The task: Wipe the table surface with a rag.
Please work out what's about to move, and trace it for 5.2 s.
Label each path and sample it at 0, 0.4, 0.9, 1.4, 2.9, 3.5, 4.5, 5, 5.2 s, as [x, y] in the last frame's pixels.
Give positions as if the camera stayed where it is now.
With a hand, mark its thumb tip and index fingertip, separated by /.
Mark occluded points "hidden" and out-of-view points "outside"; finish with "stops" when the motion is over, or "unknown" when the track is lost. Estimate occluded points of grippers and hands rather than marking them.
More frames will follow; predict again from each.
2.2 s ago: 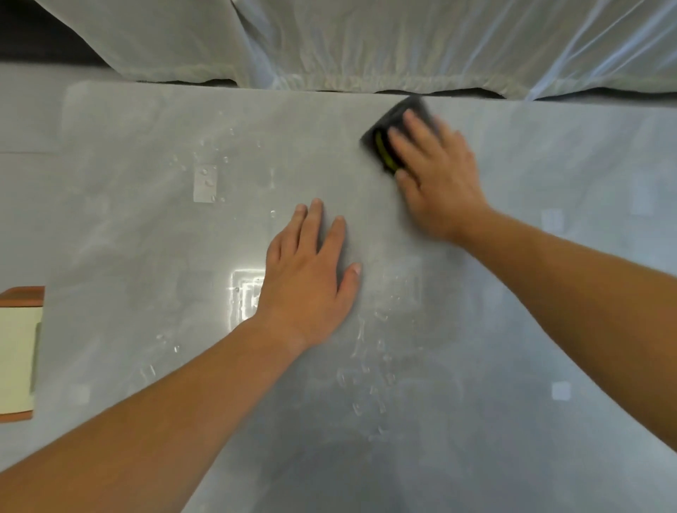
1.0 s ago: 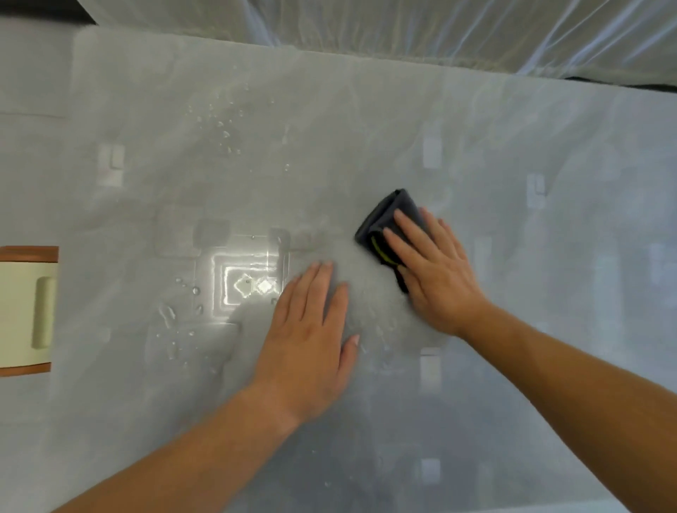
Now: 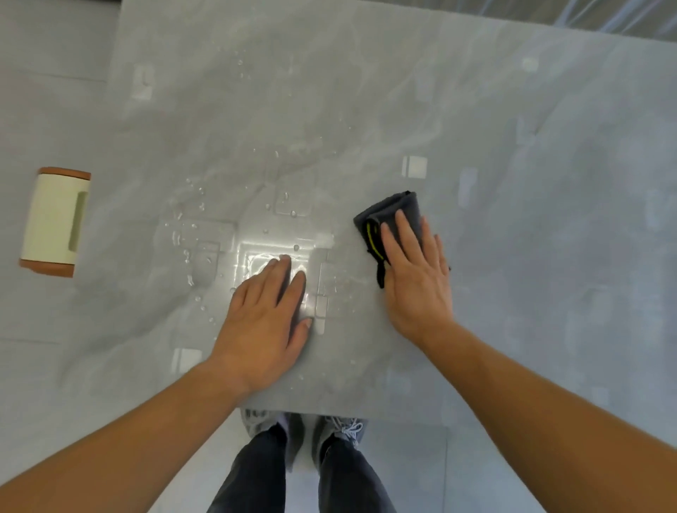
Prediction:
dark gray rag with yellow trim: [390, 230] [380, 244] [349, 276] [298, 302] [363, 68] [322, 39] [308, 54] [301, 112] [272, 183]
left hand: [307, 316]/[298, 274] [278, 318]/[267, 273] [251, 338]/[248, 292] [237, 330]/[238, 289] [257, 127]/[250, 97] [260, 122]/[253, 98] [230, 117]/[232, 103] [207, 197]/[213, 170] [194, 218]/[204, 187]
right hand: [393, 267]/[390, 223] [376, 276]/[379, 236] [350, 315]/[346, 274] [296, 342]/[296, 297] [352, 98]/[360, 64] [321, 78]/[318, 40] [307, 81]/[308, 57] [302, 141]/[299, 107] [277, 216]/[269, 183]

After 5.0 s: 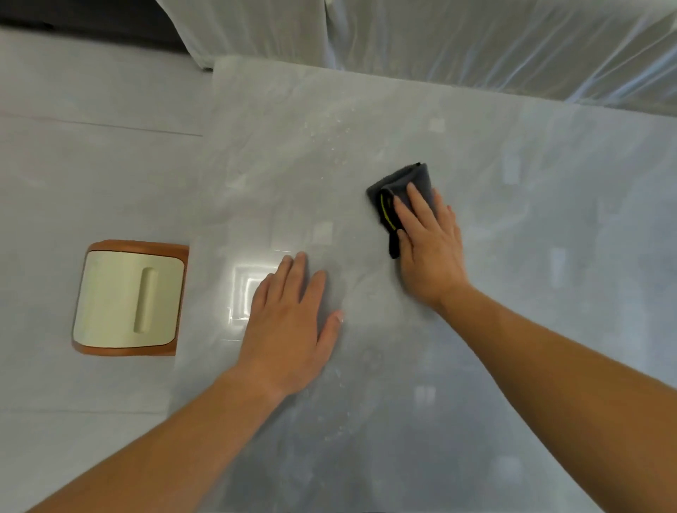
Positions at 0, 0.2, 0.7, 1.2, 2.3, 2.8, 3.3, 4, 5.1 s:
dark gray rag with yellow trim: [402, 201] [376, 274] [375, 315] [390, 363] [317, 453] [296, 425] [330, 337] [321, 254] [330, 78]
left hand: [337, 307]/[321, 265] [329, 333]/[315, 285] [322, 390]/[310, 330] [324, 459]/[313, 405] [234, 451]/[228, 402] [228, 453]/[229, 400] [225, 452]/[233, 408] [264, 249]/[255, 208] [261, 213]/[257, 172]
right hand: [404, 229]/[399, 195] [384, 308]/[373, 273] [393, 347]/[377, 316] [405, 399]/[391, 363] [321, 496]/[313, 455] [282, 459]/[292, 413] [322, 359]/[327, 320] [321, 291]/[314, 254] [327, 101]/[324, 71]

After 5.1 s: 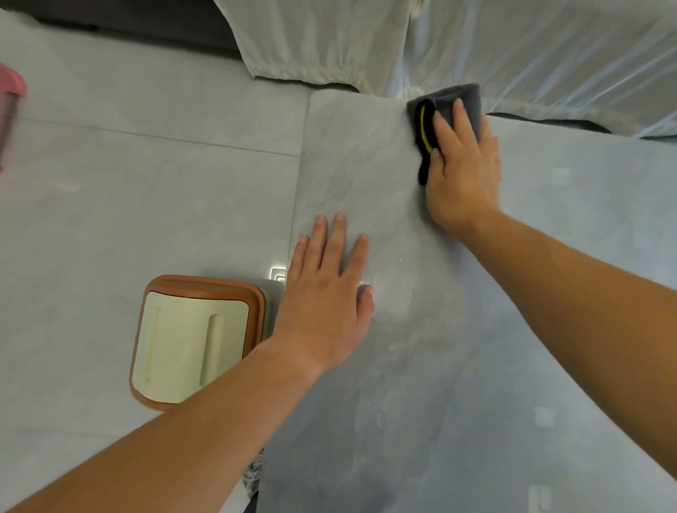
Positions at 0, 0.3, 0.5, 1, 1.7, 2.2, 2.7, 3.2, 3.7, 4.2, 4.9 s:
dark gray rag with yellow trim: [445, 123] [389, 137] [336, 113] [338, 191] [428, 205] [402, 321] [341, 290] [330, 265] [435, 274] [419, 355] [316, 388]
left hand: [366, 282]/[360, 231] [361, 291]/[354, 251] [357, 320]/[350, 275] [353, 323]/[349, 276] [362, 356]/[350, 306] [358, 379]/[347, 325] [359, 424]/[344, 365] [363, 437]/[347, 382] [358, 438]/[347, 382] [354, 473]/[333, 412] outside/[319, 483]
right hand: [440, 149]/[437, 112] [399, 168]/[384, 134] [343, 149]/[325, 112] [362, 223]/[334, 196] [436, 245]/[422, 204] [424, 359]/[396, 321] [375, 314]/[337, 292] [362, 292]/[325, 266] [448, 317]/[430, 278] [432, 405]/[414, 357] [350, 416]/[312, 394]

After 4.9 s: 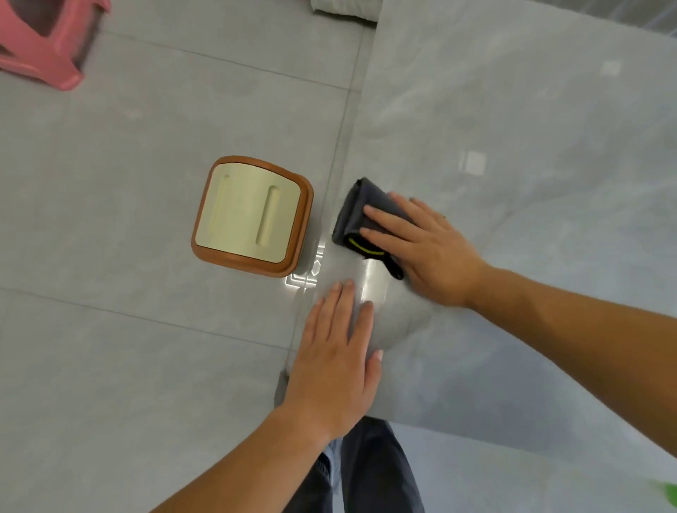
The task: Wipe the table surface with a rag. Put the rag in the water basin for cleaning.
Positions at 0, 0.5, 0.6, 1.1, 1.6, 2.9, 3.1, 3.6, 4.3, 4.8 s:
dark gray rag with yellow trim: [369, 220] [392, 219] [397, 214] [417, 338] [367, 331] [350, 375] [383, 374] [529, 423] [607, 495] outside
left hand: [377, 346]/[364, 300] [368, 375]/[352, 322] [367, 374]/[351, 323] [361, 385]/[353, 328] [338, 414]/[326, 361] [319, 412]/[325, 399] [335, 409]/[309, 364] [483, 419]/[470, 384] [614, 452]/[607, 465] outside
right hand: [396, 248]/[366, 224] [411, 252]/[390, 222] [408, 255]/[394, 220] [427, 378]/[414, 342] [385, 367]/[366, 333] [347, 420]/[346, 377] [383, 419]/[385, 377] [519, 445]/[544, 411] [607, 485]/[626, 475] outside

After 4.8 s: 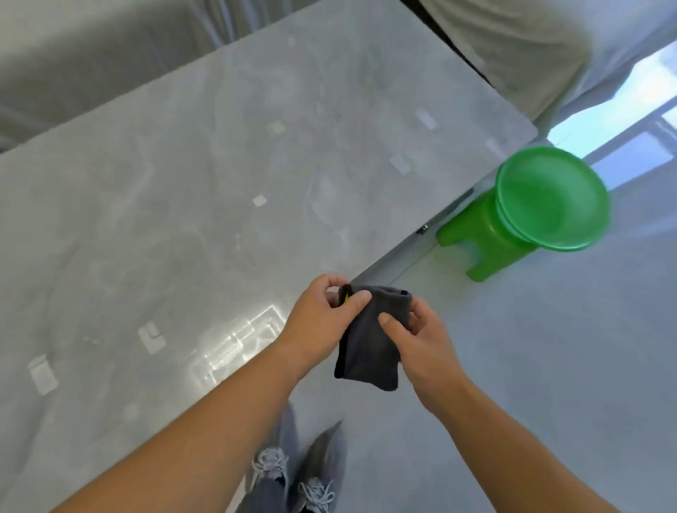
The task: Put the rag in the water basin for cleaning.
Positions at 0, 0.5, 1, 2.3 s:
dark gray rag with yellow trim: [371, 336] [514, 229] [515, 221] [518, 228]
left hand: [367, 291]/[356, 285] [513, 218]/[507, 198] [510, 218]/[518, 192] [510, 229]/[517, 209]
right hand: [381, 317]/[383, 301] [528, 224]/[536, 220] [520, 225]/[530, 215] [513, 239]/[534, 226]

